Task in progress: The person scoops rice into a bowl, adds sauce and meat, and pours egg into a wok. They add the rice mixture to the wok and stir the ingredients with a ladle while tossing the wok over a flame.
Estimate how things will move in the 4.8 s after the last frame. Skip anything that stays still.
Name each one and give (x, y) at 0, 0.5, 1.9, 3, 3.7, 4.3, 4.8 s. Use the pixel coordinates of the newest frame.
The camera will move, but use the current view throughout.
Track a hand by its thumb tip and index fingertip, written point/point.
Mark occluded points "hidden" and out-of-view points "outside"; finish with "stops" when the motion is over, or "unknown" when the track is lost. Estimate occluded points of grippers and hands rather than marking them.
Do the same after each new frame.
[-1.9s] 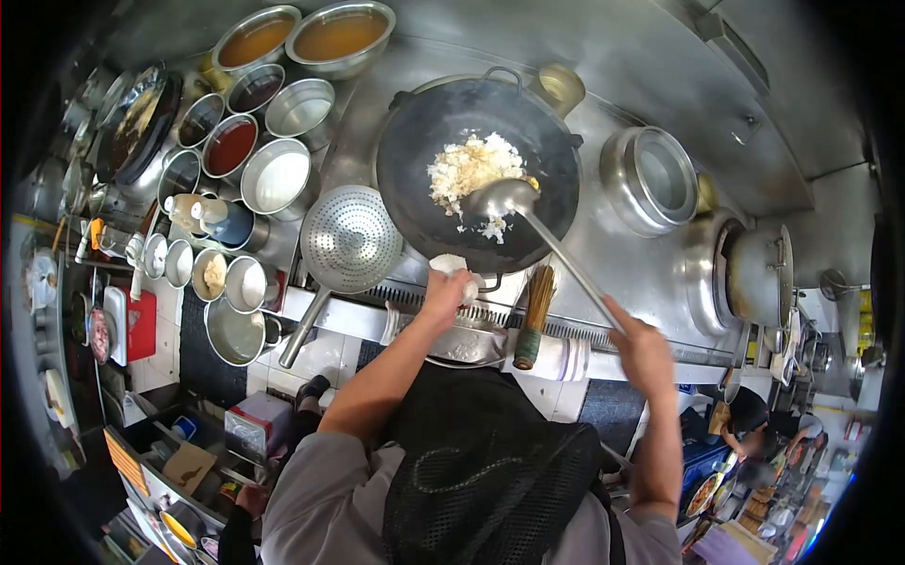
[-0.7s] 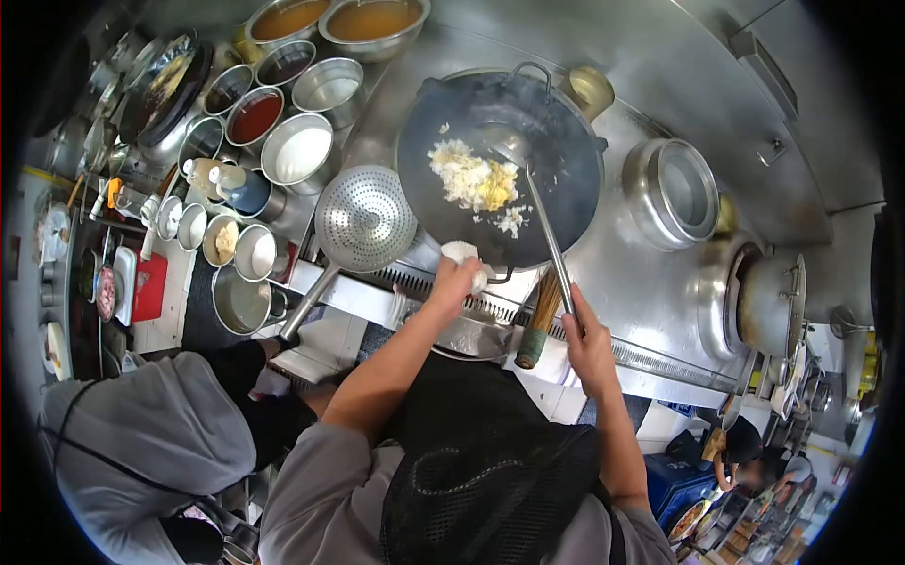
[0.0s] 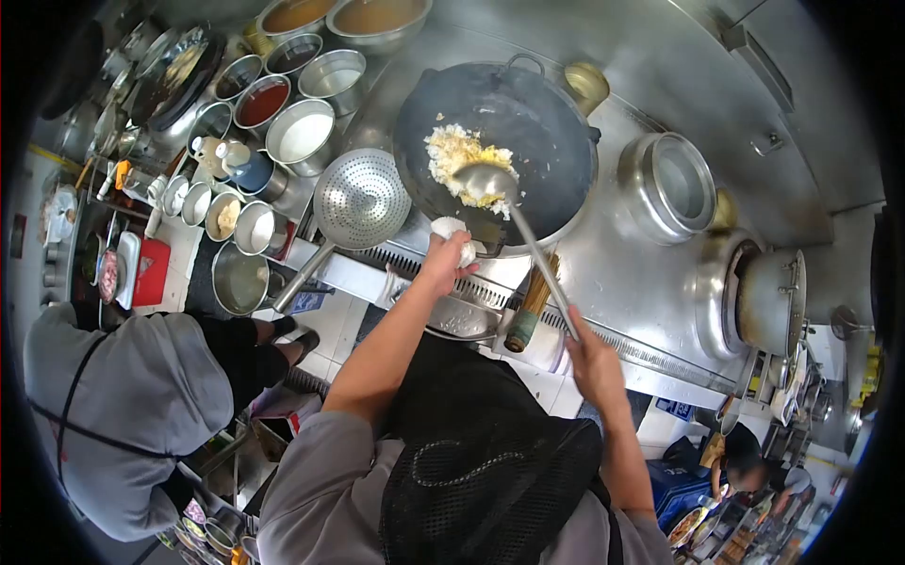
black wok: (493, 155) (486, 153) (485, 151) (491, 191) (508, 191) (499, 210) (502, 152)
long steel ladle with wooden handle: (536, 254) (528, 222) (523, 188) (545, 260) (564, 256) (577, 297) (579, 212)
white cloth: (452, 234) (455, 237) (459, 240) (461, 278) (473, 273) (453, 291) (458, 242)
left hand: (466, 230)/(465, 228) (467, 233)/(468, 227) (471, 239)/(465, 232) (473, 283)/(475, 279) (485, 277)/(485, 275) (469, 286)/(473, 288) (472, 243)/(470, 236)
right hand: (566, 335)/(570, 301) (549, 297)/(559, 267) (537, 239)/(543, 225) (590, 325)/(588, 296) (610, 319)/(606, 289) (638, 353)/(631, 318) (631, 239)/(602, 217)

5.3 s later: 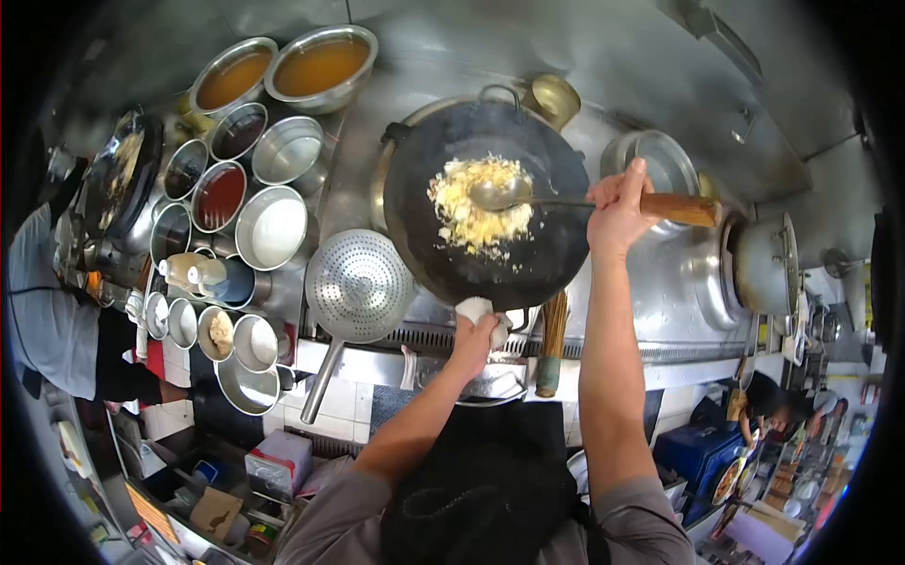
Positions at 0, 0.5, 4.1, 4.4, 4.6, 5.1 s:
long steel ladle with wooden handle: (587, 203) (498, 198) hidden hidden (559, 299) (597, 263)
white cloth: (479, 315) (480, 312) hidden (426, 476) (444, 444) (456, 418)
right hand: (656, 147)/(636, 181) (459, 176)/(491, 204) unknown

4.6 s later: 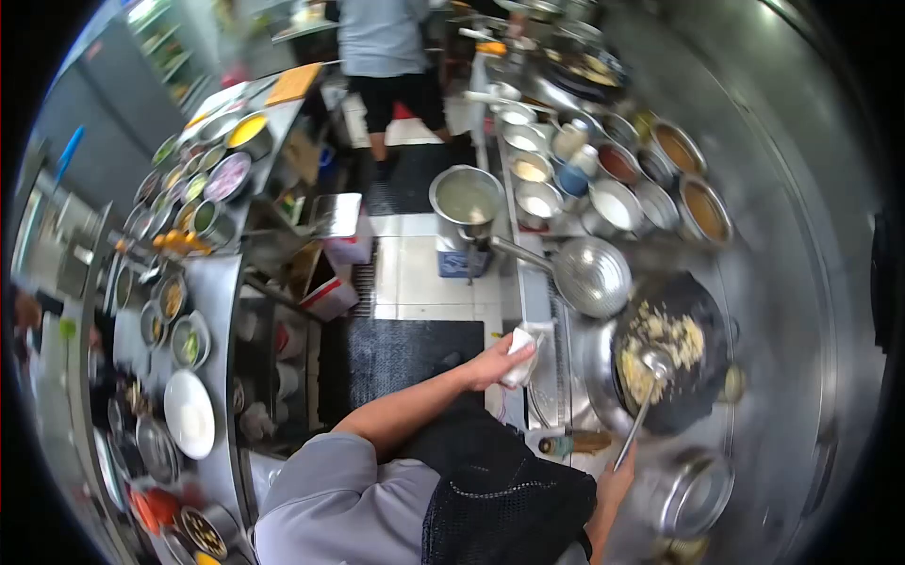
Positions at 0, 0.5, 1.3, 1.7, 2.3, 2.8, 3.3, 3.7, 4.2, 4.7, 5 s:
long steel ladle with wooden handle: (641, 417) (669, 434) (677, 402) (659, 399) (686, 407) (688, 399) (667, 417) (662, 440) (643, 411) (637, 425) (667, 424)
white cloth: (522, 356) (549, 360) (568, 362) (614, 369) (605, 367) stops
left hand: (533, 343)/(533, 340) (559, 342)/(562, 356) (582, 340)/(584, 359) (628, 364)/(618, 364) (612, 367)/(604, 358) (615, 365)/(606, 356) (611, 364)/(607, 355) (608, 363)/(605, 355) (617, 364)/(613, 356) stops
right hand: (617, 460)/(641, 440) (638, 458)/(656, 452) (657, 436)/(665, 428) (649, 437)/(660, 423) (664, 435)/(677, 428) (667, 423)/(680, 415) (640, 468)/(660, 455) (633, 477)/(651, 470) (627, 448)/(642, 438) (615, 462)/(633, 453) (641, 449)/(657, 443)

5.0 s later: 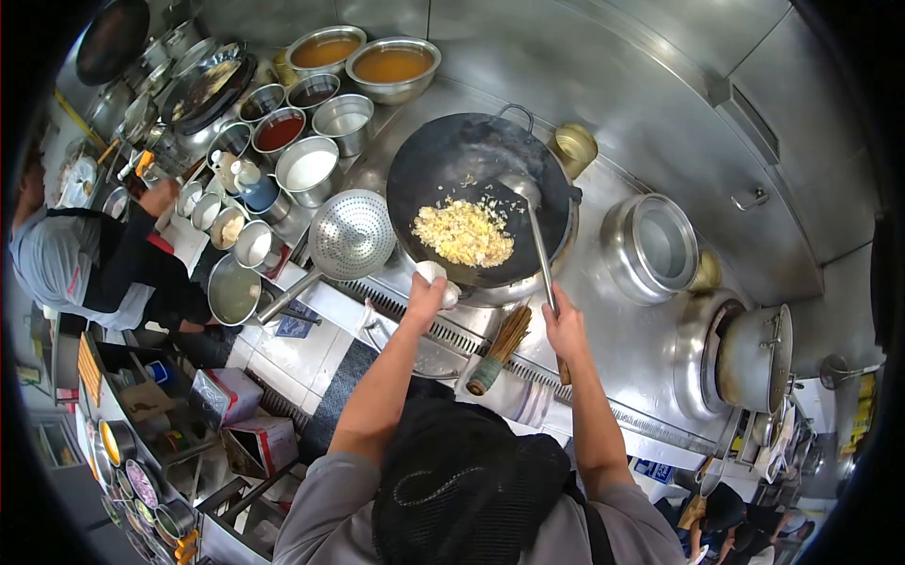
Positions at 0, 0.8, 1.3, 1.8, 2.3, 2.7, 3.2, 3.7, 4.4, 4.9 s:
long steel ladle with wooden handle: (543, 263) (557, 294) (428, 127) (385, 93) (376, 76) (392, 75) (490, 170) (538, 234) (556, 266) (568, 288)
white cloth: (437, 280) (438, 279) (429, 287) (336, 286) (327, 285) (325, 288) (419, 290) (440, 291) (437, 290) (349, 308)
left hand: (442, 274)/(436, 268) (443, 274)/(436, 270) (432, 278)/(431, 279) (338, 274)/(343, 271) (329, 273)/(336, 273) (328, 278)/(335, 276) (413, 267)/(431, 280) (448, 279)/(452, 284) (437, 274)/(442, 283) (351, 311)/(344, 300)
right hand: (545, 308)/(554, 284) (565, 351)/(576, 324) (423, 150)/(438, 141) (375, 101)/(393, 99) (374, 79)/(379, 82) (383, 83)/(400, 83) (502, 180)/(502, 183) (547, 292)/(557, 265) (568, 318)/(576, 288) (564, 330)/(574, 304)

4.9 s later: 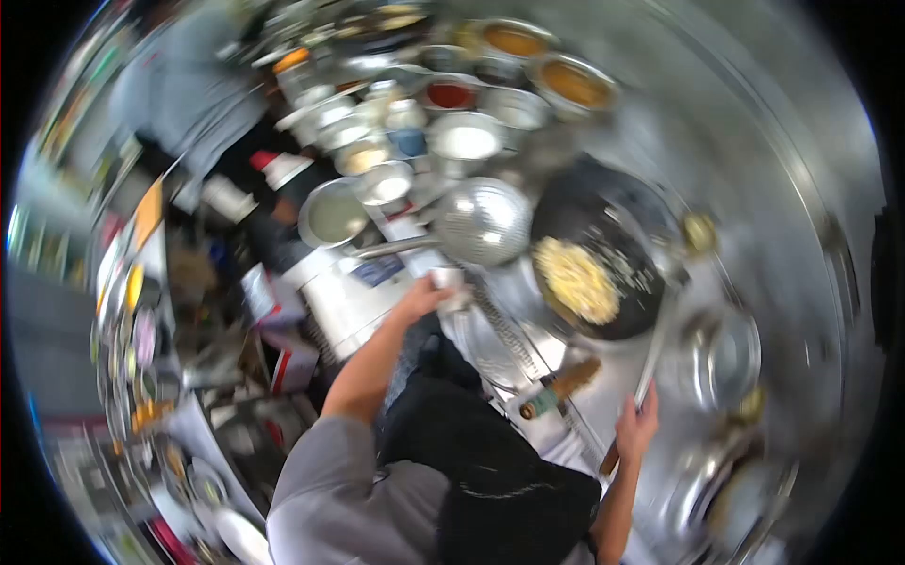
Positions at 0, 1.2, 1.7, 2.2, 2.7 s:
long steel ladle with wooden handle: (652, 360) (144, 298) (137, 301) (127, 307) (121, 306)
left hand: (451, 289)/(448, 276) (237, 405)/(238, 408) (246, 413)/(250, 415) (238, 408)/(241, 409) (237, 407)/(239, 409)
right hand: (632, 395)/(650, 376) (152, 302)/(154, 298) (138, 310)/(143, 298) (128, 307)/(131, 307) (122, 308)/(126, 308)

